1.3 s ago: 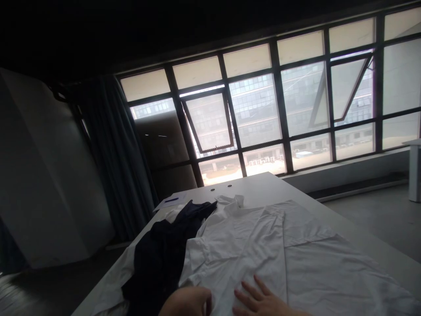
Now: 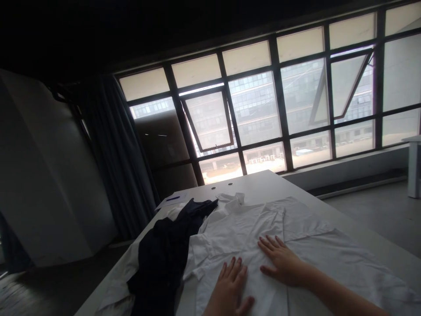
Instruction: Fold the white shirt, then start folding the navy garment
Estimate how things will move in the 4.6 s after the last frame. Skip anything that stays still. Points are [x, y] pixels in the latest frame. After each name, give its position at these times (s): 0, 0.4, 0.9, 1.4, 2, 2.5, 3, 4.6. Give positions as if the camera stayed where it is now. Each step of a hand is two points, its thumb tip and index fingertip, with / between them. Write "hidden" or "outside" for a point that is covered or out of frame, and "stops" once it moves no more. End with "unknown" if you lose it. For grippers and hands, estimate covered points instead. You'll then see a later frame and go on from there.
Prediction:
white shirt: [268, 257] [270, 259] [271, 258] [273, 260] [274, 257] [274, 260] [277, 270] [276, 275]
left hand: [253, 307]/[249, 269] outside/[255, 297] unknown
right hand: [262, 270]/[258, 243] [270, 293]/[260, 257] [265, 250]/[264, 233] [270, 230]/[272, 217] [271, 230]/[272, 218] [272, 232]/[272, 220] [283, 258]/[280, 241] [245, 227]/[243, 222]

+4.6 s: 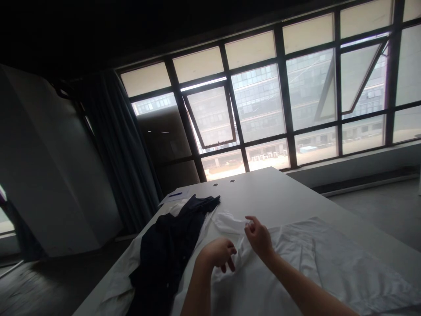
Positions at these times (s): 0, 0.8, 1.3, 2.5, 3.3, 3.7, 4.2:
white shirt: [280, 274] [279, 273] [281, 271] [289, 269] [288, 271] [287, 270] [293, 270]
right hand: [247, 224]/[245, 219] [250, 232]/[247, 227] [247, 228]/[244, 224] [259, 205]/[255, 199] [261, 197]/[256, 193] [270, 191]/[268, 194] unknown

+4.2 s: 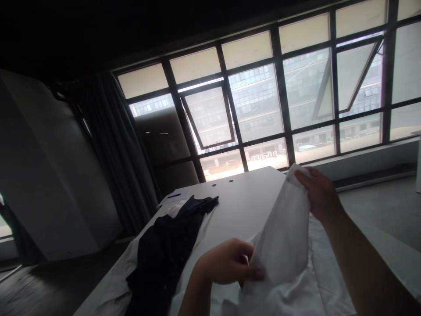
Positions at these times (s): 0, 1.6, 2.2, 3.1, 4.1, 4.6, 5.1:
white shirt: [286, 268] [276, 273] stops
left hand: [264, 277]/[262, 273] [207, 263]/[212, 244] [206, 257]/[204, 248] [201, 259]/[201, 250] [203, 255]/[200, 254] [207, 240]/[205, 239] [255, 283]/[239, 248]

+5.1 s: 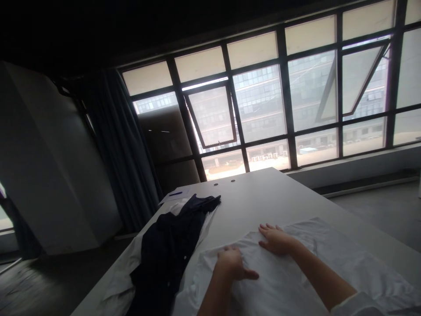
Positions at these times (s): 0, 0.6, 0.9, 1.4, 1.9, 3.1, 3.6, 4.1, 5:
white shirt: [280, 274] [277, 266] [281, 263] [281, 261] [279, 258] [291, 260] stops
left hand: [260, 283]/[243, 248] [265, 278]/[236, 237] [261, 264]/[238, 229] [247, 234]/[241, 227] [255, 278]/[248, 254] [261, 278]/[254, 255] unknown
right hand: [261, 244]/[258, 228] [274, 244]/[269, 231] [300, 244]/[292, 231] [291, 236]/[287, 223] [295, 226]/[291, 223] [336, 251]/[338, 249] unknown

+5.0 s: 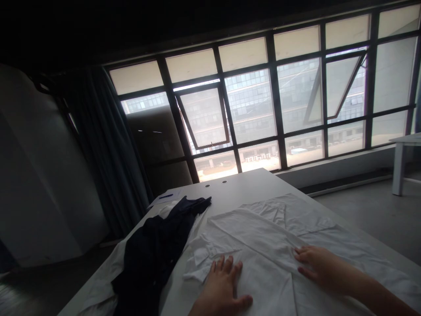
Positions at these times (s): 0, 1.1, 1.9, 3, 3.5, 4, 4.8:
left hand: [252, 301]/[242, 264] [270, 304]/[265, 267] [270, 305]/[266, 268] [261, 290]/[257, 259] [222, 262]/[212, 244] [281, 273]/[273, 245] [241, 270]/[244, 258]
right hand: [299, 268]/[294, 262] [298, 247]/[288, 234] [291, 254]/[286, 237] [290, 293]/[278, 273] [299, 294]/[283, 274] [300, 293]/[284, 272] [291, 279]/[276, 256]

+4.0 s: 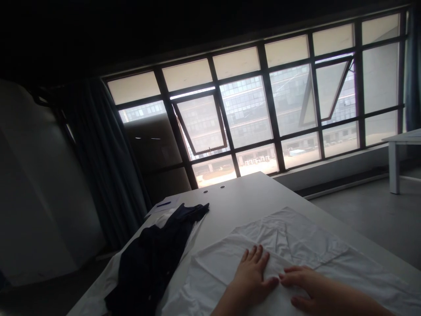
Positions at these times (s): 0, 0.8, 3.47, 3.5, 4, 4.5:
white shirt: [273, 268] [273, 266] [272, 247] [271, 246] [267, 245] [266, 246]
left hand: [278, 282]/[270, 252] [238, 281]/[241, 267] [207, 271]/[209, 280] [206, 271]/[209, 280] [203, 267]/[205, 275] [202, 271]/[203, 277]
right hand: [296, 303]/[280, 281] [288, 288]/[273, 264] [360, 248]/[362, 248] [360, 248]/[362, 248] [334, 235]/[336, 237] [334, 232]/[338, 239]

